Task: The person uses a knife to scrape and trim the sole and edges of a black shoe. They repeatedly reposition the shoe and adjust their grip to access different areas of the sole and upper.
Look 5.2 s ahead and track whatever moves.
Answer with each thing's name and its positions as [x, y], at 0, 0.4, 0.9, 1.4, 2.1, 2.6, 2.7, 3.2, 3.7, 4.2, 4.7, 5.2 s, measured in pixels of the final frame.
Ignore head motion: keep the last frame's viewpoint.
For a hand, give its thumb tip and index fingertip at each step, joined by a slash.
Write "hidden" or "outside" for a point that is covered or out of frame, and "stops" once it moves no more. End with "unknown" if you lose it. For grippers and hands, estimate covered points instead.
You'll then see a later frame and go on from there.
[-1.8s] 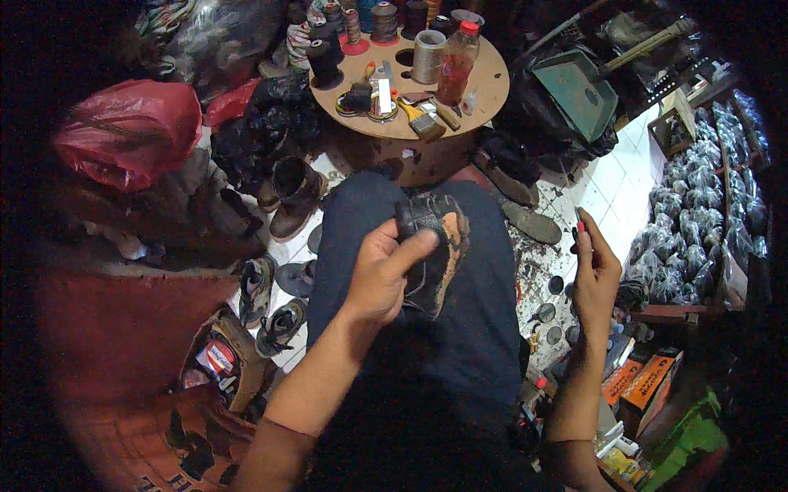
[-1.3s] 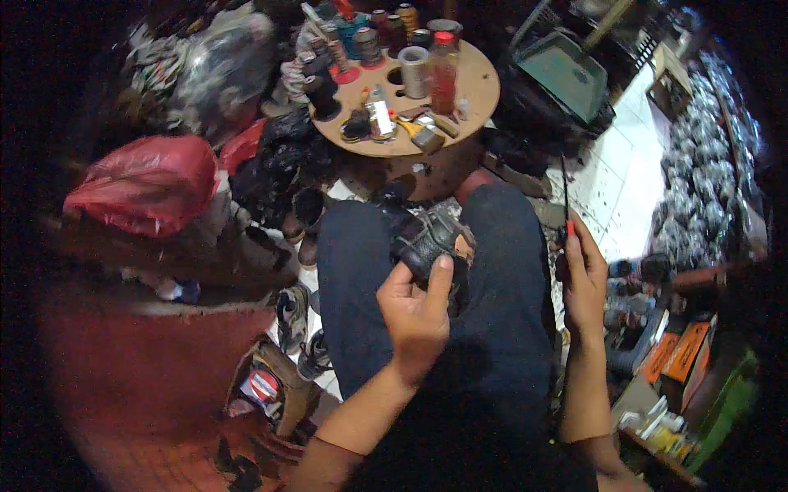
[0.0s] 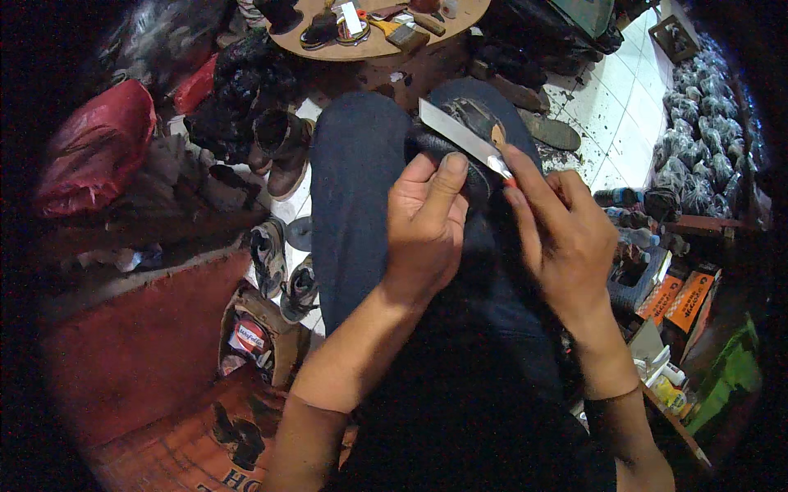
black leather shoe: [458, 145] [464, 139] [460, 136] [460, 130] [468, 143] [449, 138] [445, 139] [446, 135] [441, 133] [449, 148] [446, 154] [456, 162]
red-handled knife: [483, 154] [496, 140] [484, 120] [484, 122] [542, 70] [532, 149] [519, 159] [519, 158] [543, 118] [567, 130] [566, 131] [578, 124]
left hand: [452, 154]/[474, 136] [473, 149]/[480, 135] [479, 138]/[485, 134] [473, 136]/[479, 131] [479, 156]/[483, 141] [468, 158]/[471, 140] [468, 161]/[471, 145] [459, 151]/[477, 134] [459, 130]/[458, 121] [405, 114]/[440, 112] [408, 118]/[455, 107] [520, 181]/[522, 162]
right hand: [520, 191]/[511, 150] [520, 179]/[519, 137] [525, 165]/[515, 130] [521, 162]/[517, 126] [562, 102]/[561, 82] [556, 196]/[554, 150] [543, 201]/[539, 157] [526, 195]/[531, 149] [526, 150]/[531, 131] [559, 172]/[562, 140] [543, 171]/[543, 152] [523, 173]/[539, 146]

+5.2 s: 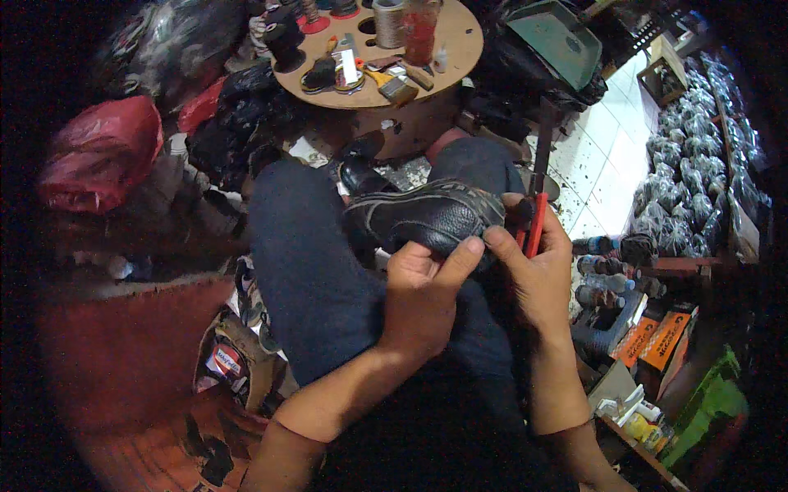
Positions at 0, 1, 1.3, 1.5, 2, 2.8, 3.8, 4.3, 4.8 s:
black leather shoe: [425, 219] [403, 214] [401, 198] [402, 186] [417, 182] [400, 183] [380, 201] [379, 200] [389, 202]
red-handled knife: [540, 184] [510, 167] [581, 159] [561, 152] [511, 149] [527, 166] hidden hidden hidden
dark knife with a wide blade: hidden hidden hidden hidden hidden [507, 252] [535, 245] [518, 234] [491, 233]
left hand: [479, 240]/[484, 221] [459, 210]/[462, 201] [437, 196]/[438, 193] [440, 199]/[432, 188] [462, 199]/[435, 171] [471, 189]/[461, 174] [465, 187]/[462, 177] [468, 181]/[463, 170] [460, 190]/[465, 190]
right hand: [485, 230]/[504, 205] [491, 192]/[472, 204] [557, 177]/[536, 174] [521, 192]/[515, 207] [490, 214]/[501, 199] [511, 262]/[518, 255] [539, 244]/[540, 228] [528, 240]/[524, 209] [500, 261]/[499, 226]

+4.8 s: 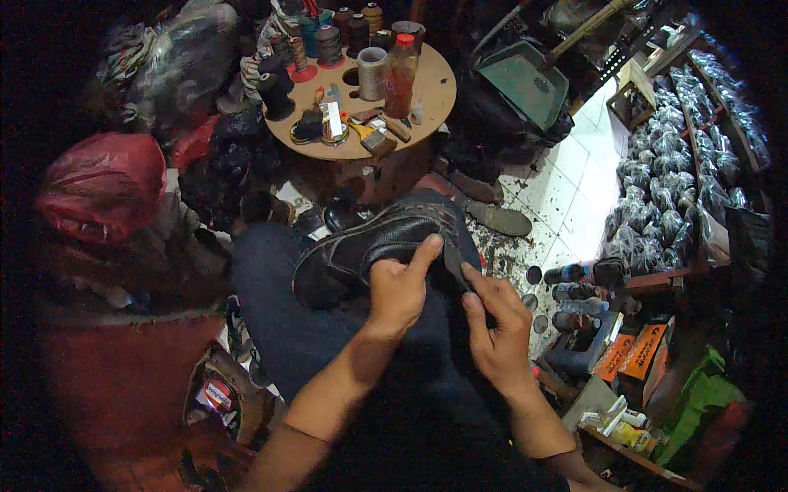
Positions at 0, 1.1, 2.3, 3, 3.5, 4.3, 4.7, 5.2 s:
black leather shoe: [373, 250] [375, 242] [376, 238] [379, 235] [368, 231] [380, 233] [372, 232] [377, 237]
dark knife with a wide blade: [461, 273] [459, 234] [506, 257] [458, 246] [450, 227] [464, 252] [454, 235] [521, 199]
left hand: [434, 238]/[438, 237] [429, 217]/[433, 215] [449, 233]/[446, 223] [437, 231]/[443, 226] [442, 223]/[441, 213] [438, 227]/[442, 214] [436, 222]/[439, 212] [444, 232]/[445, 221]
right hand: [470, 296]/[467, 267] [468, 248]/[461, 229] [508, 272]/[503, 243] [475, 271]/[468, 243] [464, 240]/[463, 219] [476, 270]/[474, 244] [468, 259]/[466, 233] [500, 211]/[505, 198]

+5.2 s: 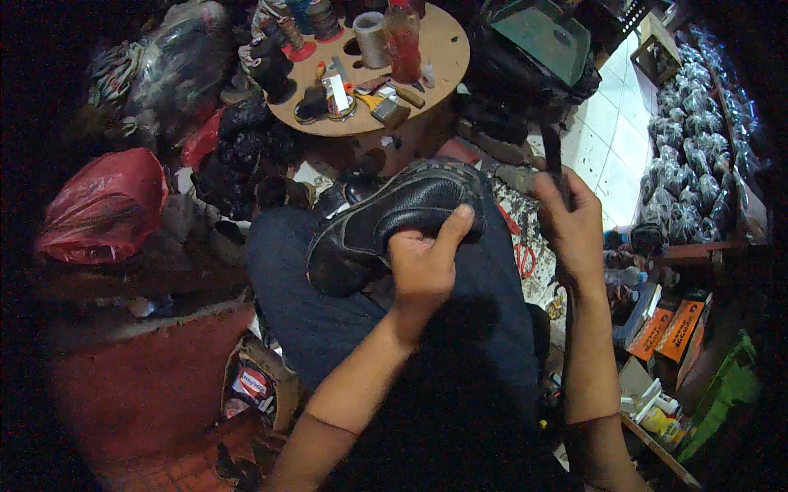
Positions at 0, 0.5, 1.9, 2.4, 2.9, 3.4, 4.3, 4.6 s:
black leather shoe: [390, 221] [392, 217] [407, 229] [400, 218] [414, 223] [412, 220] [415, 202] [423, 209]
dark knife with a wide blade: [554, 166] [495, 153] [461, 231] [448, 229] [461, 254] [456, 249] [461, 222] [479, 228]
left hand: [466, 211]/[467, 197] [447, 190]/[456, 188] [387, 214]/[409, 194] [390, 210]/[410, 194] [401, 228]/[426, 206] [413, 227]/[429, 203] [422, 200]/[433, 183] [420, 201]/[436, 188]
right hand: [531, 181]/[535, 164] [467, 173]/[465, 165] [495, 249]/[470, 219] [473, 246]/[455, 214] [476, 273]/[468, 240] [472, 272]/[465, 238] [471, 239]/[468, 209] [496, 238]/[477, 223]

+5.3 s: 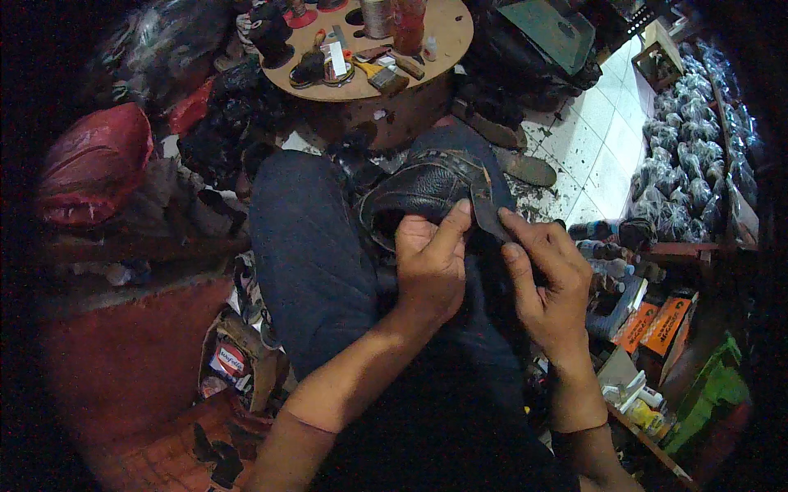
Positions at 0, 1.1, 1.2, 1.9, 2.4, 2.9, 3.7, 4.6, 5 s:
black leather shoe: [424, 197] [421, 185] [420, 186] [421, 177] [419, 181] [410, 180] [422, 175] [422, 191] [419, 206]
red-handled knife: hidden hidden hidden hidden hidden [484, 190] [486, 194] [564, 166] [488, 211]
dark knife with a wide blade: [491, 221] [491, 184] [495, 182] [488, 164] [600, 144] [499, 217] hidden hidden hidden
left hand: [460, 203]/[467, 183] [476, 184]/[470, 167] [477, 182]/[472, 167] [474, 167]/[464, 160] [434, 172]/[442, 157] [378, 180]/[406, 160] [398, 167]/[405, 150] [433, 194]/[448, 174] [440, 214]/[441, 186]
right hand: [509, 247]/[508, 215] [511, 209]/[507, 178] [510, 203]/[502, 173] [506, 176]/[498, 161] [607, 156]/[587, 155] [498, 224]/[507, 217] [486, 195]/[495, 199] [558, 190]/[557, 172] [520, 266]/[515, 217]

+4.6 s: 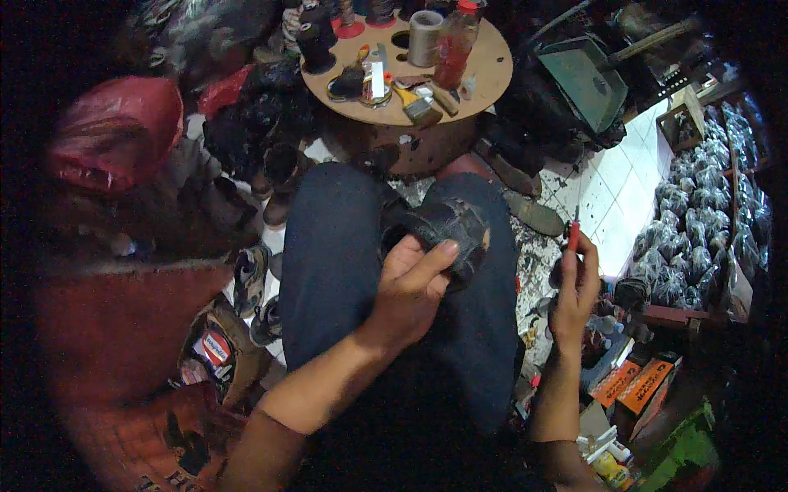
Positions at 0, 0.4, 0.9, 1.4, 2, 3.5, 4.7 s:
red-handled knife: [575, 229] [499, 269] [490, 281] [476, 251] [498, 276] [493, 247] [516, 272]
left hand: [451, 242]/[467, 223] [454, 261]/[459, 235] [455, 262]/[460, 231] [463, 267]/[466, 241] [469, 265]/[468, 242] [475, 267]/[471, 241] [467, 268]/[466, 245]
right hand: [565, 250]/[567, 232] [518, 321]/[523, 280] [508, 327]/[513, 291] [499, 310]/[505, 272] [512, 312]/[518, 280] [513, 296]/[517, 264] [528, 291]/[532, 263]

